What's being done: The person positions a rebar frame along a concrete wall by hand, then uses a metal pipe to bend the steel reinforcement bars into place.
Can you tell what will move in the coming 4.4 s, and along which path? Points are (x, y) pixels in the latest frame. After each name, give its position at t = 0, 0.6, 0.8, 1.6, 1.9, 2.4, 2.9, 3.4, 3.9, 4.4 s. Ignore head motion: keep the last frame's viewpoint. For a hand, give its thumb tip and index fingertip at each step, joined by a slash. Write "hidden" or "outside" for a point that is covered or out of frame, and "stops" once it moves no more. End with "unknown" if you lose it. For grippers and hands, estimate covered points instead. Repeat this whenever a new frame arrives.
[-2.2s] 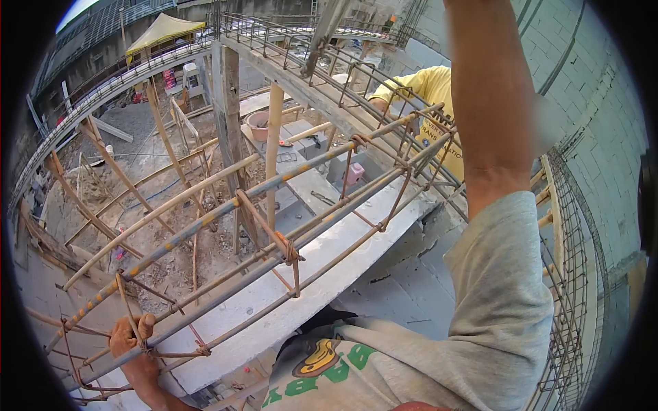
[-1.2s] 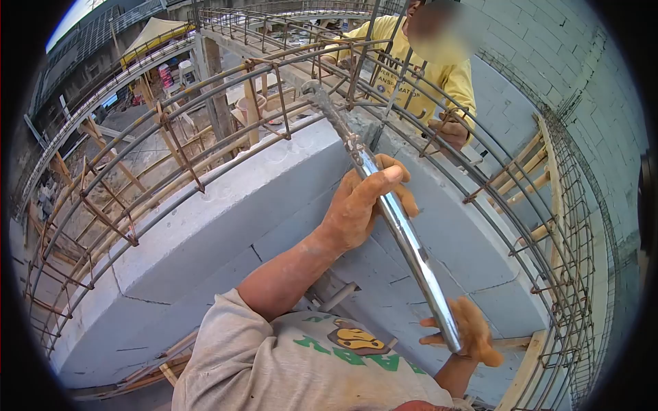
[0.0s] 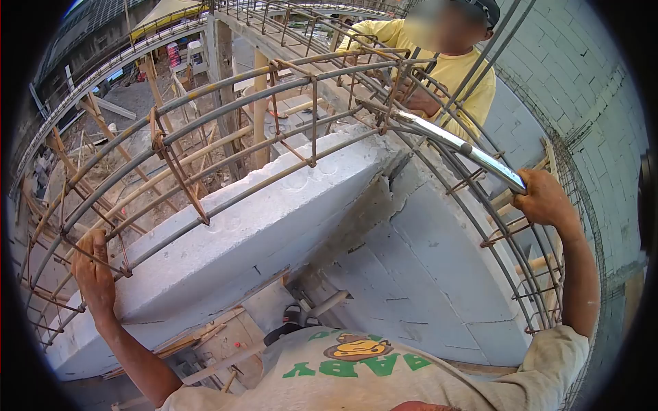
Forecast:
shiny metal pipe rebar bender: (452, 143) (453, 154) (448, 164) (424, 187) (434, 184) (451, 178) (450, 184) (433, 184) (465, 164) (451, 228)
left hand: (96, 235)/(97, 233) (109, 216)/(101, 250) (109, 214)/(101, 249) (105, 209)/(98, 234) (107, 208)/(104, 240) (101, 210)/(108, 223) (107, 208)/(112, 234) (104, 206)/(109, 227) (107, 204)/(112, 222) (107, 199)/(112, 217)
right hand: (519, 201)/(523, 192) (505, 217)/(513, 222) (499, 224)/(496, 234) (453, 252)/(448, 262) (469, 247)/(466, 255) (491, 233)/(485, 236) (485, 243)/(480, 247) (457, 251)/(450, 255) (510, 226)/(498, 223) (459, 313)/(456, 296)

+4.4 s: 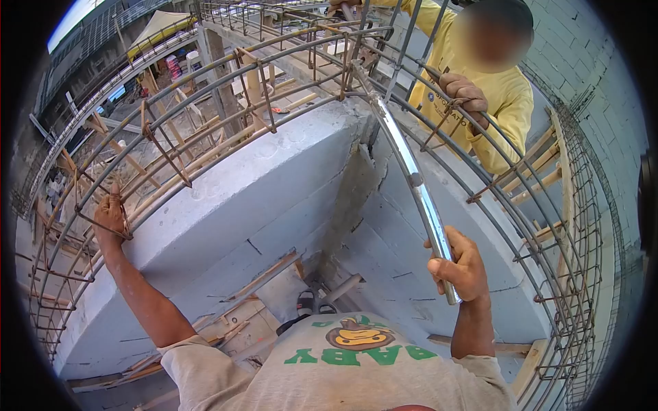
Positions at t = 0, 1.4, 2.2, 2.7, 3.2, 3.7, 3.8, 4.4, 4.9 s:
shiny metal pipe rebar bender: (411, 173) (383, 196) (387, 196) (369, 211) (409, 192) (585, 221) (579, 221) (538, 176) (539, 176)
left hand: (115, 186)/(120, 204) (75, 198)/(81, 197) (215, 78)/(188, 101) (211, 77)/(184, 102) (213, 76)/(185, 101) (216, 78)/(187, 101) (215, 78)/(188, 100) (217, 78)/(199, 90) (227, 89)/(209, 102)
right hand: (431, 264)/(431, 248) (389, 284)/(394, 272) (398, 282)/(404, 262) (394, 296)/(396, 277) (412, 249)/(418, 241) (554, 212)/(555, 210) (553, 207)/(556, 205) (524, 181)/(531, 193) (524, 181)/(529, 198)

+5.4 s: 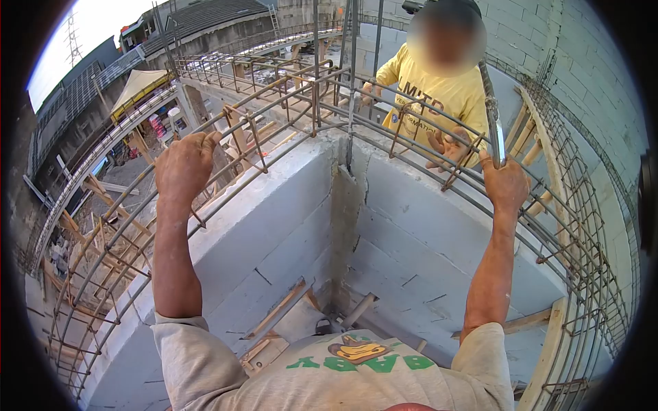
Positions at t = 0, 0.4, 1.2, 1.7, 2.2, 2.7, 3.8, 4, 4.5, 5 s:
shiny metal pipe rebar bender: (497, 144) (496, 144) (502, 149) (502, 153) (499, 144) (501, 146) (508, 152) stops
left hand: (218, 133)/(204, 148) (224, 140)/(207, 160) (252, 145)/(236, 133) (299, 112)/(299, 112) (308, 107)/(303, 107) (311, 108)/(307, 112) (342, 100)/(341, 109) (345, 102)/(343, 105) (348, 100)/(348, 99) (346, 97)/(351, 96)

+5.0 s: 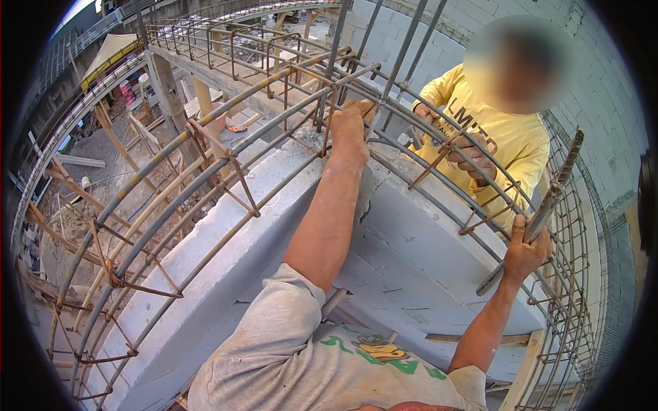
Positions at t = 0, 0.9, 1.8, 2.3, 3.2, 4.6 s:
shiny metal pipe rebar bender: (538, 219) (539, 217) (536, 217) (536, 219) (536, 231) (367, 231)
left hand: (363, 99)/(368, 98) (325, 171)/(306, 153) (338, 179)/(311, 158) (331, 183)/(313, 159) (338, 198)/(318, 168) (342, 209)/(326, 183)
right hand: (518, 216)/(530, 222) (518, 216)/(529, 226) (516, 215)/(528, 222) (516, 217)/(528, 223) (522, 221)/(530, 218) (356, 239)/(364, 255)

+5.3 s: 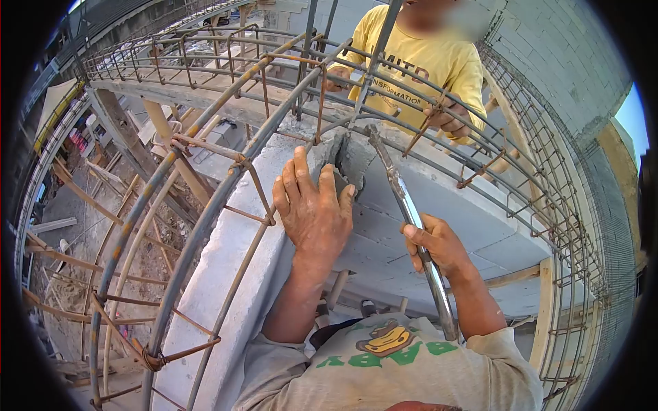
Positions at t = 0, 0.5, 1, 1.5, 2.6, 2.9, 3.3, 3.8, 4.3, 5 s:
shiny metal pipe rebar bender: (411, 218) (392, 213) (415, 227) (436, 215) (431, 221) (434, 194) (432, 189) (439, 192) (449, 191) (442, 172)
left hand: (349, 190)/(328, 169) (343, 179)/(319, 153) (331, 170)/(311, 154) (328, 175)/(308, 154) (331, 175)/(312, 157) (329, 177)/(311, 160) (330, 185)/(314, 164) (300, 172)/(269, 165) (275, 196)/(272, 191) (275, 208)/(273, 196)
right hand: (406, 226)/(410, 237) (380, 217)/(387, 225) (422, 241)/(402, 240) (452, 257)/(457, 249) (464, 272)/(460, 261) (480, 237)/(483, 223) (484, 231)/(490, 223) (487, 223)/(499, 207) (474, 221)/(506, 188) (476, 198)/(492, 179)

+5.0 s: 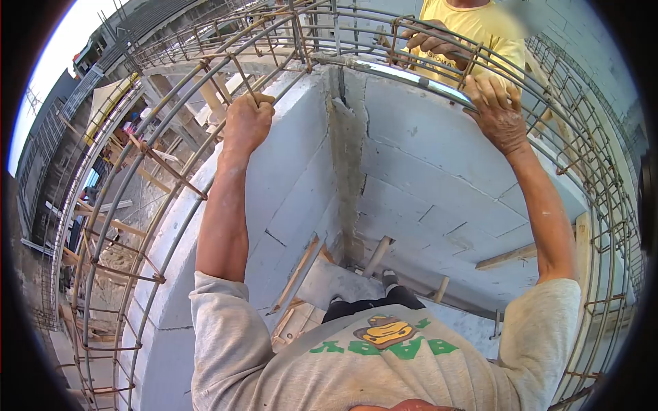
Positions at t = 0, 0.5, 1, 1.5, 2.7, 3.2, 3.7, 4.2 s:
shiny metal pipe rebar bender: (419, 81) (386, 122) (407, 101) (396, 96) outside outside (268, 38) (259, 38)
left hand: (265, 106)/(269, 103) (263, 106)/(269, 102) (271, 100)/(271, 102) (269, 104)/(270, 105) (130, 309)/(127, 301) unknown
right hand: (469, 110)/(470, 80) (414, 173)/(411, 142) (450, 128)/(450, 115) (440, 133)/(439, 108) unknown

